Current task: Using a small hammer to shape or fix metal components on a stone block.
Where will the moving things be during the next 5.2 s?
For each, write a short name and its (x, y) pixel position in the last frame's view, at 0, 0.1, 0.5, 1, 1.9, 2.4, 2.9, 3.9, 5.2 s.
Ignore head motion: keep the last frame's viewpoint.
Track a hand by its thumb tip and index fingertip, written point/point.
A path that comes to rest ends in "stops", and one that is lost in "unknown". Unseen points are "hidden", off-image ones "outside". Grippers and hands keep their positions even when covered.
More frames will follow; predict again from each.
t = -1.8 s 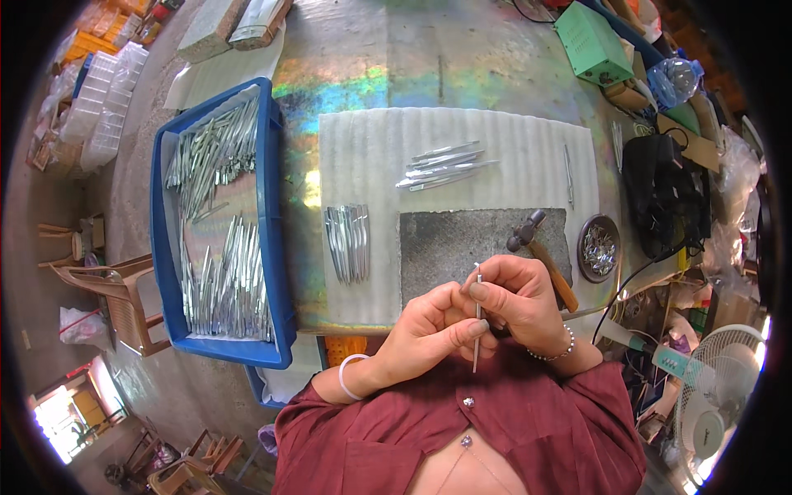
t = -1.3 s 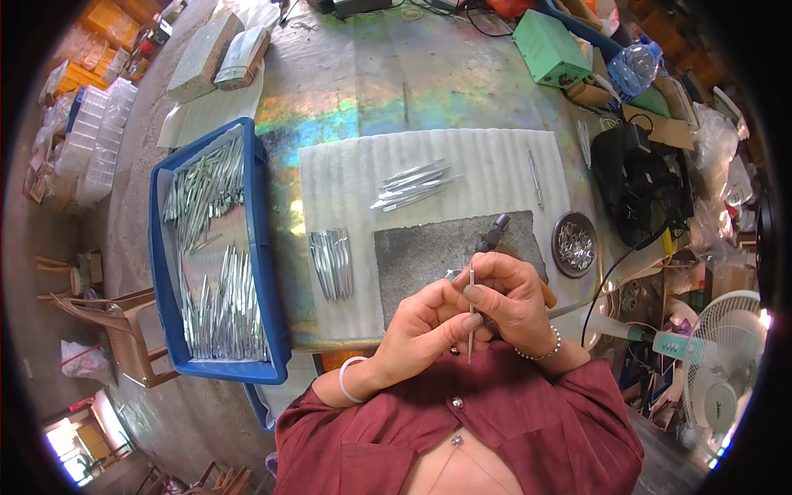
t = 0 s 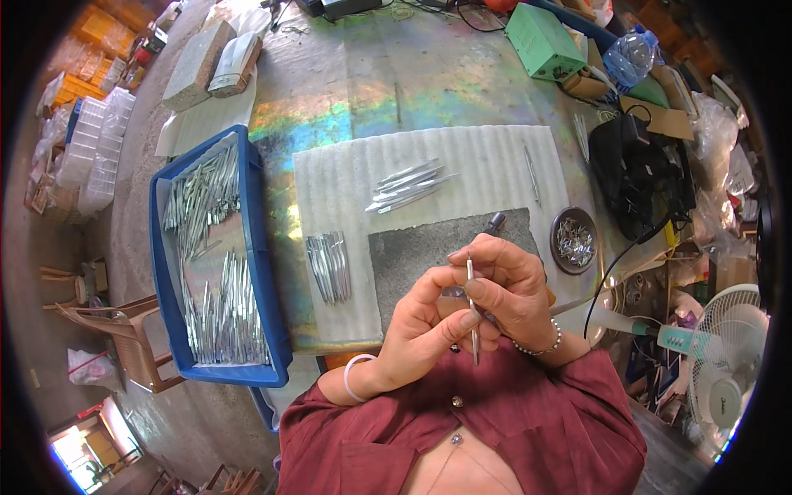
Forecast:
small ball-peen hammer with wooden handle: (497, 228) (497, 228) (497, 228) (497, 228) (497, 228) (497, 228) (497, 228) (497, 228) (495, 254)
slim silver metal tweezers: (473, 309) (472, 309) (473, 310) (481, 304) (477, 299) (469, 304) (461, 313) (442, 287) (319, 264)
left hand: (467, 313)/(470, 277) (466, 314)/(470, 270) (467, 317)/(469, 257) (473, 313)/(481, 269) (472, 309)/(478, 271) (466, 311)/(471, 277) (474, 325)/(459, 299) (403, 301)/(410, 284) (318, 258)/(310, 247)
right hand: (469, 282)/(458, 254) (470, 286)/(456, 253) (472, 285)/(465, 250) (481, 282)/(480, 258) (474, 280)/(475, 260) (468, 283)/(468, 264) (465, 284)/(463, 281) (461, 280)/(461, 273) (505, 266)/(506, 241)

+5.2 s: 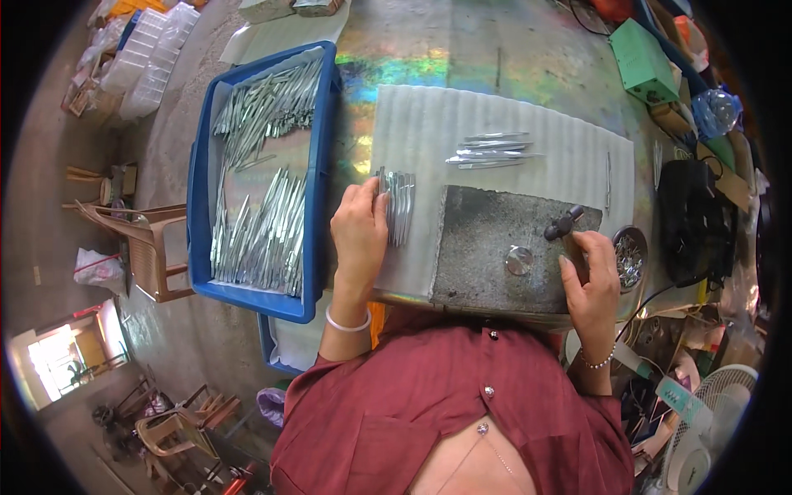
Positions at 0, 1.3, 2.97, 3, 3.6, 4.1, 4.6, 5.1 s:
small ball-peen hammer with wooden handle: (573, 245) (582, 268) (585, 286) (585, 287) (583, 282) (573, 285) (572, 268) (545, 270)
slim silver metal tweezers: hidden (484, 105) (535, 311) (536, 312) (499, 248) (503, 250) (489, 242) (479, 237)
left hand: (384, 195)/(377, 182) (468, 114)/(464, 113) (535, 299)/(560, 285) (538, 300)/(565, 286) (516, 262)/(530, 260) (512, 260)/(521, 259) (499, 249)/(510, 250) (509, 260)/(511, 255)
right hand: (572, 261)/(581, 237) (570, 274)/(578, 258) (564, 300)/(566, 293) (560, 301)/(561, 293) (545, 286)/(551, 280) (542, 279)/(551, 277) (540, 282)/(555, 260) (527, 284)/(538, 249)

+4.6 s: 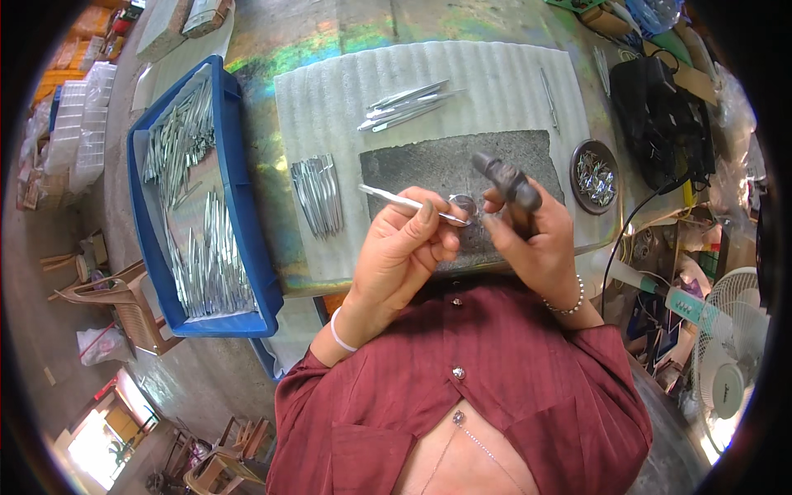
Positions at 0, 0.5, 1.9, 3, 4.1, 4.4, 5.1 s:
small ball-peen hammer with wooden handle: (517, 204) (492, 214) (535, 201) (548, 279) (612, 366) (614, 311) (520, 168)
slim silver metal tweezers: (411, 203) (403, 200) (453, 240) (467, 226) (472, 225) (460, 213) (371, 177)
left hand: (424, 207)/(439, 204) (445, 215)/(446, 208) (444, 227)/(461, 216) (453, 225)/(462, 216) (460, 225)/(465, 219) (459, 221)/(463, 216) (401, 192)/(419, 197)
right hand: (489, 229)/(499, 199) (478, 234)/(478, 192) (519, 233)/(509, 191) (554, 289)/(556, 238) (584, 347)/(606, 304) (595, 291)/(613, 241) (544, 194)/(537, 152)

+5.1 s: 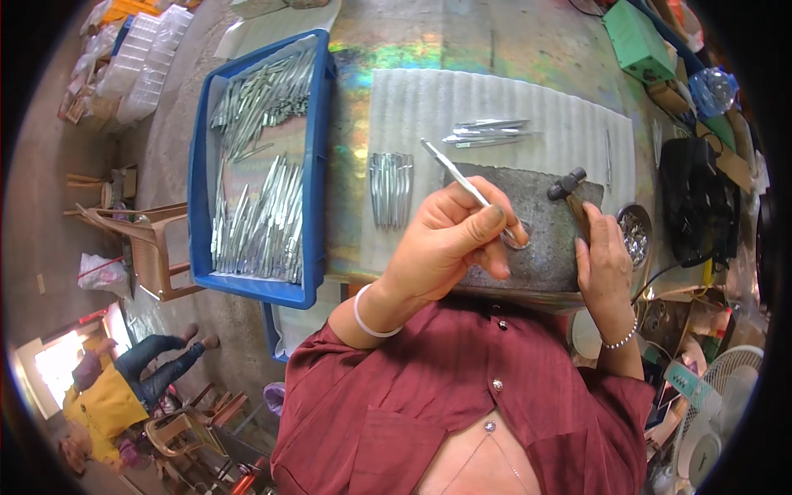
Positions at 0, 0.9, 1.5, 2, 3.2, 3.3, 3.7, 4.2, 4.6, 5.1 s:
slim silver metal tweezers: (468, 187) (466, 200) (495, 230) (536, 246) (512, 289) (515, 290) (517, 288) (531, 288) (547, 276) (554, 263)
thin pointed metal tool: (609, 157) (618, 151) (622, 148) (574, 297) (557, 318) (554, 324) (547, 332) hidden hidden hidden
left hand: (491, 206)/(501, 215) (484, 237)/(491, 242) (498, 247)/(510, 219) (519, 258)/(527, 244) (524, 271)/(521, 266) (525, 272)/(518, 264) (532, 275)/(520, 265) (550, 276)/(536, 267) (568, 255)/(552, 257) (579, 244)/(562, 243)
right hand: (587, 242)/(590, 204) (627, 160)/(628, 142) (621, 155)/(621, 137) (541, 251)/(544, 242) (536, 241)/(541, 254) (540, 236)/(547, 253) (539, 228)/(546, 249) (557, 232)/(560, 251) (575, 222)/(575, 242) (585, 213)/(587, 234)

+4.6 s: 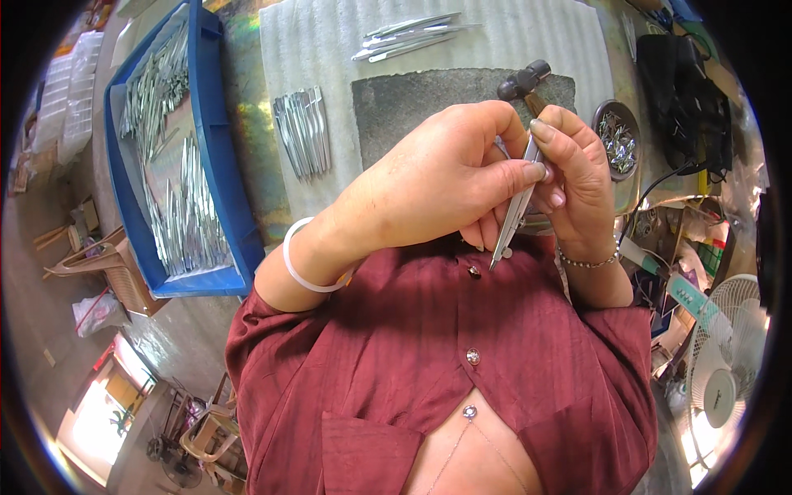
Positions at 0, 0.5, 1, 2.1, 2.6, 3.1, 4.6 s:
slim silver metal tweezers: (517, 200) (526, 181) (528, 206) (488, 249) (511, 212) (395, 127) (465, 212)
left hand: (543, 169)/(521, 174) (558, 152)/(532, 153) (563, 177)/(536, 181) (519, 219)/(498, 230) (543, 200)/(514, 197) (401, 121)/(394, 103) (465, 221)/(468, 215)
right hand: (546, 123)/(551, 149) (560, 110)/(566, 138) (577, 135)/(566, 151) (535, 171)/(533, 197) (560, 142)/(554, 165) (580, 29)/(582, 30) (462, 172)/(467, 178)

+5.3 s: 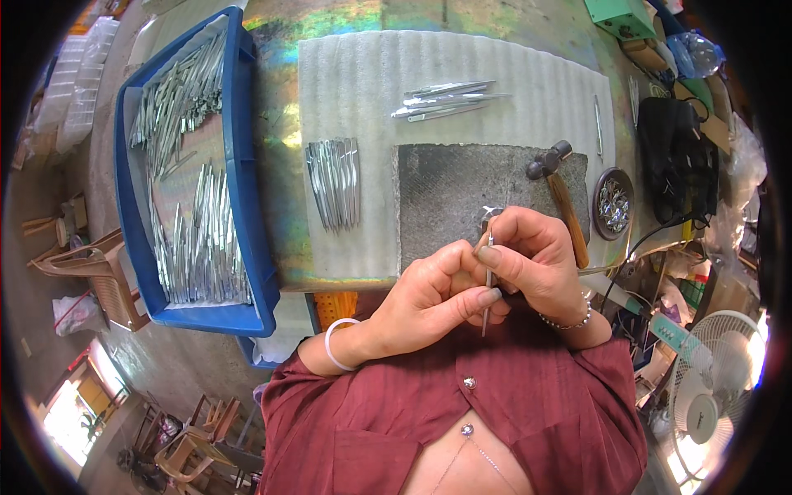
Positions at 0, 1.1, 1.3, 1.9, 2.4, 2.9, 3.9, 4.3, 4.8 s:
small ball-peen hammer with wooden handle: (561, 197) (561, 197) (561, 197) (560, 194) (563, 197) (585, 217) (622, 189) (645, 202) (632, 213)
slim silver metal tweezers: (488, 282) (417, 243) (345, 242) (337, 175) hidden hidden hidden hidden hidden
slim silver metal tweezers: hidden hidden hidden hidden hidden (432, 55) (423, 233) (397, 220) (459, 215)
left hand: (489, 291)/(489, 283) (397, 249)/(413, 229) (336, 230)/(351, 213) (344, 155)/(331, 142) (435, 87)/(435, 80) (420, 57)/(414, 57) (434, 237)/(442, 225) (434, 233)/(436, 222) (470, 244)/(479, 224)
right hand: (489, 252)/(490, 254) (477, 269)/(475, 247) (475, 284)/(465, 246) (578, 219)/(587, 193) (573, 228)/(577, 193) (581, 231)/(583, 214) (618, 201)/(622, 203) (627, 206)/(628, 207) (605, 222)/(606, 210)

